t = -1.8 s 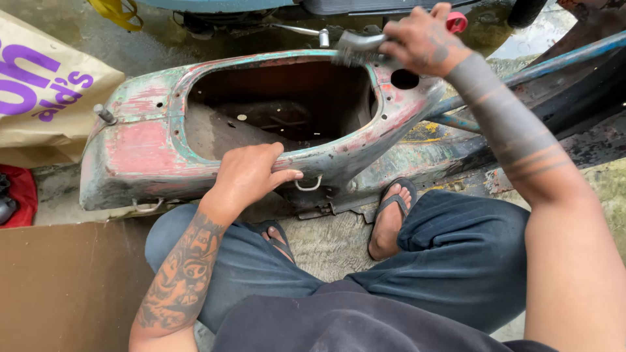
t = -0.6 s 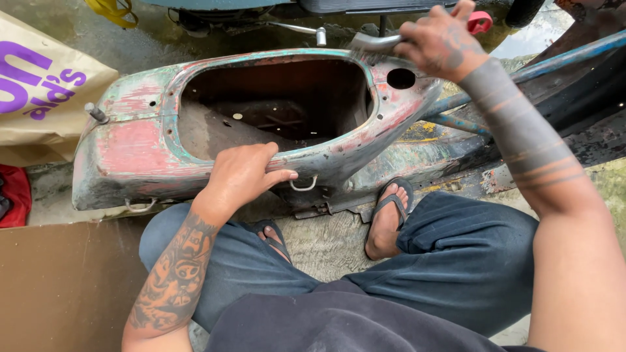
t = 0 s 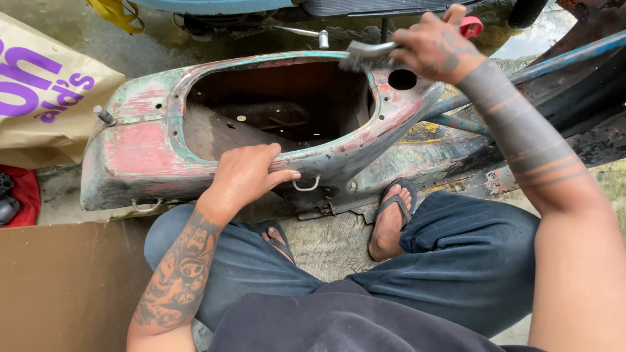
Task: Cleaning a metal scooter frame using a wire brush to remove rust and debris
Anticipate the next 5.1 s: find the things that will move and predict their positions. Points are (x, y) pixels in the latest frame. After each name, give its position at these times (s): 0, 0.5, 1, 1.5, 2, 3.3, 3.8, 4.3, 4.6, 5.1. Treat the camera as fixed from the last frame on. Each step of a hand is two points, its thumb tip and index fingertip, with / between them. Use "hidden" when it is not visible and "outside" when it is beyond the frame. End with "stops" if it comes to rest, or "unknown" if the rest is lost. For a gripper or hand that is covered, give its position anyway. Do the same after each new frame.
wire brush with red handle end: (403, 45) (459, 6) (473, 7) (470, 12) (479, 4) (487, 25) (401, 41) (393, 38) (393, 38) (389, 44)
left hand: (297, 175)/(266, 167) (301, 176)/(267, 168) (357, 111)/(345, 73) (404, 84)/(385, 60) (279, 157)/(265, 131) (270, 173)/(238, 173) stops
right hand: (392, 53)/(407, 52) (444, 12)/(459, 12) (473, 4)/(475, 13) (462, 8)/(464, 13) (476, 0)/(481, 8) (483, 22)/(480, 21) (400, 51)/(401, 51) (385, 48)/(398, 50) (385, 47)/(398, 55) (382, 53)/(399, 58)

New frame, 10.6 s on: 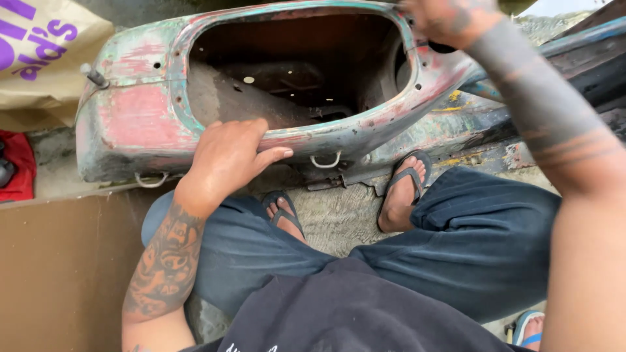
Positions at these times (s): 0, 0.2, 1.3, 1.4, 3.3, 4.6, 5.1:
wire brush with red handle end: (403, 6) outside outside (427, 5) outside outside outside
left hand: (288, 156)/(254, 148) (287, 155)/(252, 148) (287, 153)/(250, 150) (286, 154)/(249, 149) (281, 168)/(249, 156) (276, 163)/(247, 150) (280, 160)/(248, 154)
right hand: (402, 25)/(406, 28) (411, 15)/(430, 9) (423, 16)/(442, 7) (423, 17)/(439, 10) outside outside outside

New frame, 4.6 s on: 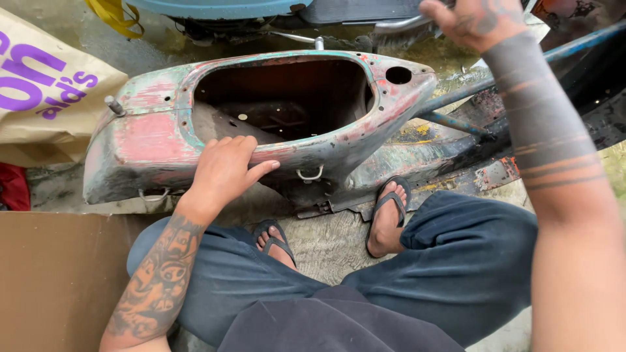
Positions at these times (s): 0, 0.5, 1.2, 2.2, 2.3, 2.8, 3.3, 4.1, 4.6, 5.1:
wire brush with red handle end: (428, 19) (398, 34) (398, 46) (395, 48) (399, 39) (390, 36) (402, 47) (379, 38) (378, 39) (384, 35)
right hand: (426, 15)/(451, 10) (374, 32)/(407, 30) (378, 41)/(409, 44) (373, 46)/(406, 48) (377, 34)/(408, 36) (368, 29)/(397, 32) (395, 54)/(407, 53) (371, 40)/(384, 41) (366, 37)/(380, 38) (378, 27)/(387, 41)

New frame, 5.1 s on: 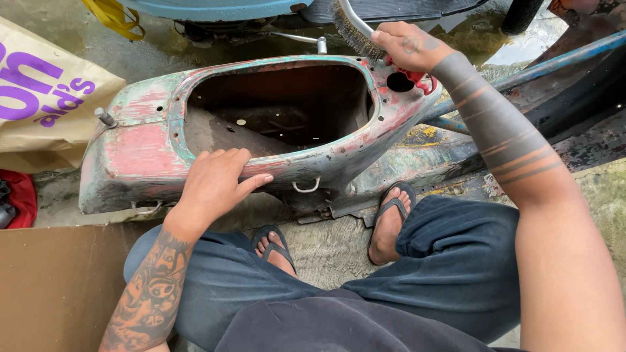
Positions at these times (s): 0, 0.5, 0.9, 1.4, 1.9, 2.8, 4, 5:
wire brush with red handle end: (381, 43) (381, 43) (379, 47) (384, 48) (400, 56) (401, 48) (389, 46) (407, 47)
right hand: (375, 35)/(385, 49) (379, 43)/(384, 56) (375, 52)/(385, 48) (376, 52)/(389, 57) (392, 63)/(410, 67) (386, 50)/(414, 60) (371, 47)/(398, 55) (388, 49)/(420, 58)

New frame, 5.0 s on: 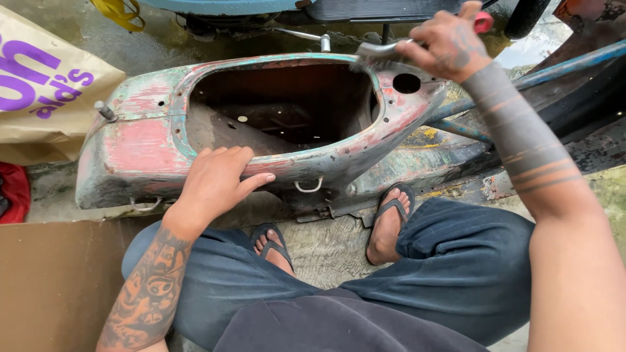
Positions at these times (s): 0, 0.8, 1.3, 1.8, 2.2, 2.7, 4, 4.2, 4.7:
wire brush with red handle end: (415, 45) (414, 43) (408, 42) (397, 37) (412, 35) (414, 35) (400, 37) (405, 36) (408, 40)
right hand: (396, 47)/(427, 56) (394, 45)/(421, 52) (390, 42)/(420, 51) (375, 40)/(399, 42) (390, 43)/(422, 44) (384, 46)/(419, 48) (375, 50)/(407, 42) (382, 51)/(409, 43) (381, 53)/(412, 54)

